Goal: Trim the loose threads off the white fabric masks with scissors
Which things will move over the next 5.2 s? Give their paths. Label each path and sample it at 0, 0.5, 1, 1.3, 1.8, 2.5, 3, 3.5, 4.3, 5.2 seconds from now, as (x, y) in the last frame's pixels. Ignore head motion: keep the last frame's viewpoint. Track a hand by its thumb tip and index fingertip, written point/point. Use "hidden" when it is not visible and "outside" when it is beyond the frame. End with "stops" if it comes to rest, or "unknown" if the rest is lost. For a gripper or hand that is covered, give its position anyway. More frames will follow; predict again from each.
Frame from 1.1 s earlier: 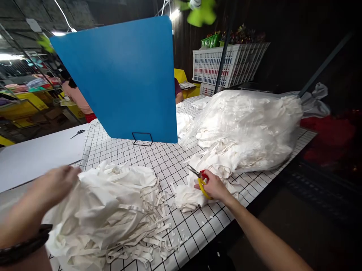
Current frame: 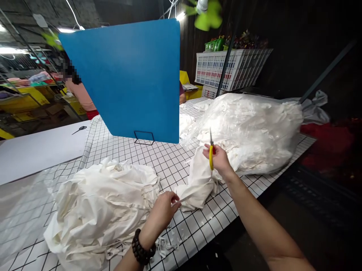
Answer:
red and yellow handled scissors: (212, 151) (198, 196) (211, 197) (212, 201) (221, 212) (218, 215) (217, 216) (217, 216) (225, 186) (216, 193)
white fabric mask: (197, 183) (184, 196) (191, 193) (197, 190) (197, 186) (197, 187) (196, 187) (196, 187) (195, 189) (187, 189)
left hand: (180, 202)/(179, 201) (186, 205)/(180, 203) (196, 207)/(201, 211) (194, 205)/(196, 212) (198, 203)/(202, 208) (199, 207)/(201, 215) (198, 207)/(202, 214) (199, 208)/(201, 217) (186, 210)/(188, 220) (200, 205)/(207, 217)
right hand: (202, 152)/(208, 150) (190, 197)/(192, 192) (201, 196)/(203, 192) (200, 202)/(204, 197) (215, 221)/(221, 211) (213, 219)/(220, 215) (213, 219)/(222, 219) (211, 219)/(220, 217) (216, 186)/(220, 186) (214, 194)/(211, 189)

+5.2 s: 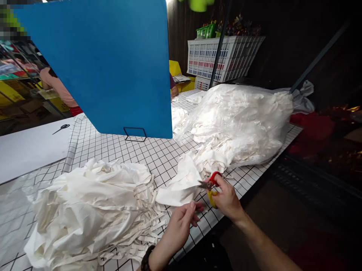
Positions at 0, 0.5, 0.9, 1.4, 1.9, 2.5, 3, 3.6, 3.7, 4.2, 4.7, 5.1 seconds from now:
red and yellow handled scissors: (210, 187) (210, 205) (192, 186) (191, 185) (188, 194) (200, 206) (199, 207) (200, 211) stops
white fabric mask: (181, 187) (183, 186) (173, 192) (172, 193) (171, 190) (172, 187) stops
left hand: (195, 203)/(201, 214) (172, 186)/(179, 187) (175, 201)/(180, 207) (179, 200)/(184, 205) (175, 199)/(181, 202) (178, 202)/(183, 208) (180, 203)/(184, 212) (180, 206)/(185, 214) stops
right hand: (208, 189)/(205, 184) (199, 203)/(196, 189) (182, 185)/(185, 182) (184, 189)/(183, 182) (177, 198)/(181, 191) (192, 222)/(199, 203) (189, 221)/(198, 206) (191, 226)/(199, 210) (191, 227)/(199, 210) (190, 224)/(200, 212) (191, 224)/(199, 211) (191, 221)/(203, 212)

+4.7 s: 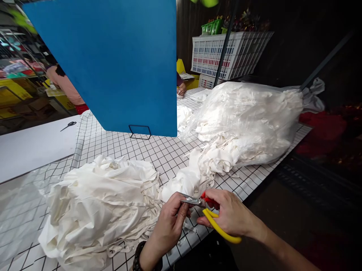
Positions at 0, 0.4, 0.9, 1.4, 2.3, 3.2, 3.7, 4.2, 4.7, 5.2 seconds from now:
red and yellow handled scissors: (208, 209) (208, 209) (223, 187) (201, 183) (224, 147) (244, 183) (267, 219) (224, 186) (203, 157) (196, 177)
white fabric mask: (181, 184) (182, 184) (185, 187) (98, 183) hidden hidden hidden hidden hidden hidden
white fabric mask: hidden hidden hidden (187, 189) (198, 173) (193, 178) (195, 180) (199, 178) (194, 183) (183, 191)
left hand: (187, 204)/(191, 213) (187, 204)/(192, 212) (169, 189)/(176, 193) (85, 166)/(74, 177) (188, 197)/(189, 199) (177, 188)/(175, 191) (223, 187)/(235, 198) (196, 193)/(196, 193) (186, 209)/(188, 220) (177, 194)/(183, 198)
right hand: (199, 221)/(208, 208) (199, 218)/(211, 209) (212, 190)/(221, 190) (197, 188)/(200, 179) (213, 148)/(217, 149) (231, 179)/(237, 180) (260, 226)/(256, 221) (223, 186)/(225, 182) (201, 159)/(202, 154) (187, 178)/(188, 172)

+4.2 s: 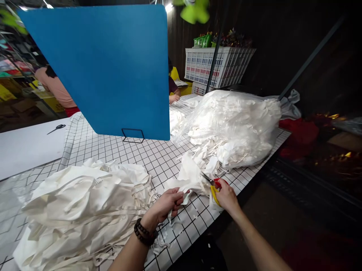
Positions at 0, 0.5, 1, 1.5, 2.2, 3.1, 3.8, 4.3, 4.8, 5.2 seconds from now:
red and yellow handled scissors: (214, 187) (194, 158) (186, 177) (186, 177) (186, 189) (193, 207) (194, 209) (194, 210) (212, 180) (205, 190)
white fabric mask: (189, 179) (184, 184) (173, 191) (169, 190) (172, 191) (176, 189) (176, 189) (176, 190) (180, 195) (178, 201)
left hand: (186, 193)/(186, 194) (175, 208)/(177, 218) (167, 194)/(173, 198) (170, 197)/(174, 198) (167, 197)/(172, 199) (175, 202)/(179, 212) (174, 205)/(178, 213) (174, 206)/(179, 213) (155, 203)/(162, 208) (159, 233)/(163, 246)
right hand: (212, 186)/(215, 183) (191, 161)/(192, 156) (178, 178)/(179, 173) (180, 179)/(182, 174) (173, 194)/(179, 189) (186, 218)/(194, 205) (185, 218)/(195, 209) (184, 220)/(195, 210) (203, 185)/(206, 180) (199, 196)/(201, 191)

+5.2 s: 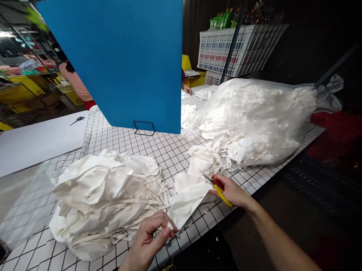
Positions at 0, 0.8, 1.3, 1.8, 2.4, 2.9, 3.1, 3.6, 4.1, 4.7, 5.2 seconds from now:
red and yellow handled scissors: (217, 187) (209, 205) (213, 186) (202, 179) (205, 193) (204, 200) (204, 201) (205, 204) (206, 205) (218, 190) (199, 185)
white fabric mask: (188, 196) (179, 194) (190, 194) (187, 190) (185, 193) (184, 186) (184, 185) (186, 185) (187, 185) (190, 194) (100, 177)
left hand: (170, 226)/(173, 239) (198, 185)/(208, 195) (183, 185)/(188, 183) (187, 193)/(191, 197) (180, 191)/(188, 193) (185, 196)/(189, 203) (185, 198)/(189, 205) (186, 200)/(191, 205) (187, 202)/(193, 207) (173, 189)/(178, 193) (84, 154)/(69, 162)
right hand: (210, 193)/(213, 188) (209, 195)/(205, 196) (202, 191)/(205, 188) (189, 179)/(195, 178) (199, 200)/(204, 193) (200, 206)/(206, 198) (197, 210)/(206, 199) (198, 210)/(208, 204) (200, 212)/(209, 205) (206, 192)/(215, 192) (192, 191)/(195, 182)

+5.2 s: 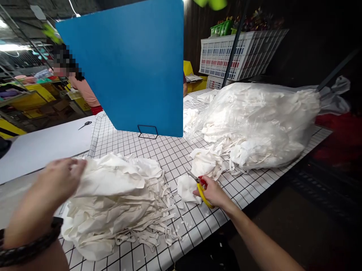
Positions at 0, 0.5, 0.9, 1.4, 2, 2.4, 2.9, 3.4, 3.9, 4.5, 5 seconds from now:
red and yellow handled scissors: (201, 187) (186, 193) (199, 187) (196, 188) (194, 185) (200, 192) (211, 202) (209, 206) (210, 207) (216, 204) (207, 175)
white fabric mask: (107, 178) (99, 180) stops
white fabric mask: (188, 188) (181, 198) (186, 187) (185, 194) (187, 190) (191, 180) (195, 174) (195, 176) (195, 176) (195, 177) (191, 174)
left hand: (94, 156)/(81, 163) (185, 206)/(183, 203) (182, 194)/(185, 195) (183, 198)/(179, 200) (187, 196)/(193, 198) (181, 191)/(184, 192) (188, 196)/(194, 204) (191, 200)/(196, 210) (190, 201)/(195, 212) (190, 202)/(195, 210) (172, 193)/(178, 190)
right hand: (195, 194)/(198, 185) (188, 196)/(185, 192) (190, 191)/(191, 185) (187, 196)/(188, 188) (189, 191)/(190, 185) (197, 192)/(196, 189) (205, 211)/(211, 199) (202, 214)/(211, 203) (206, 212)/(215, 208) (207, 209)/(217, 204) (206, 180)/(207, 172)

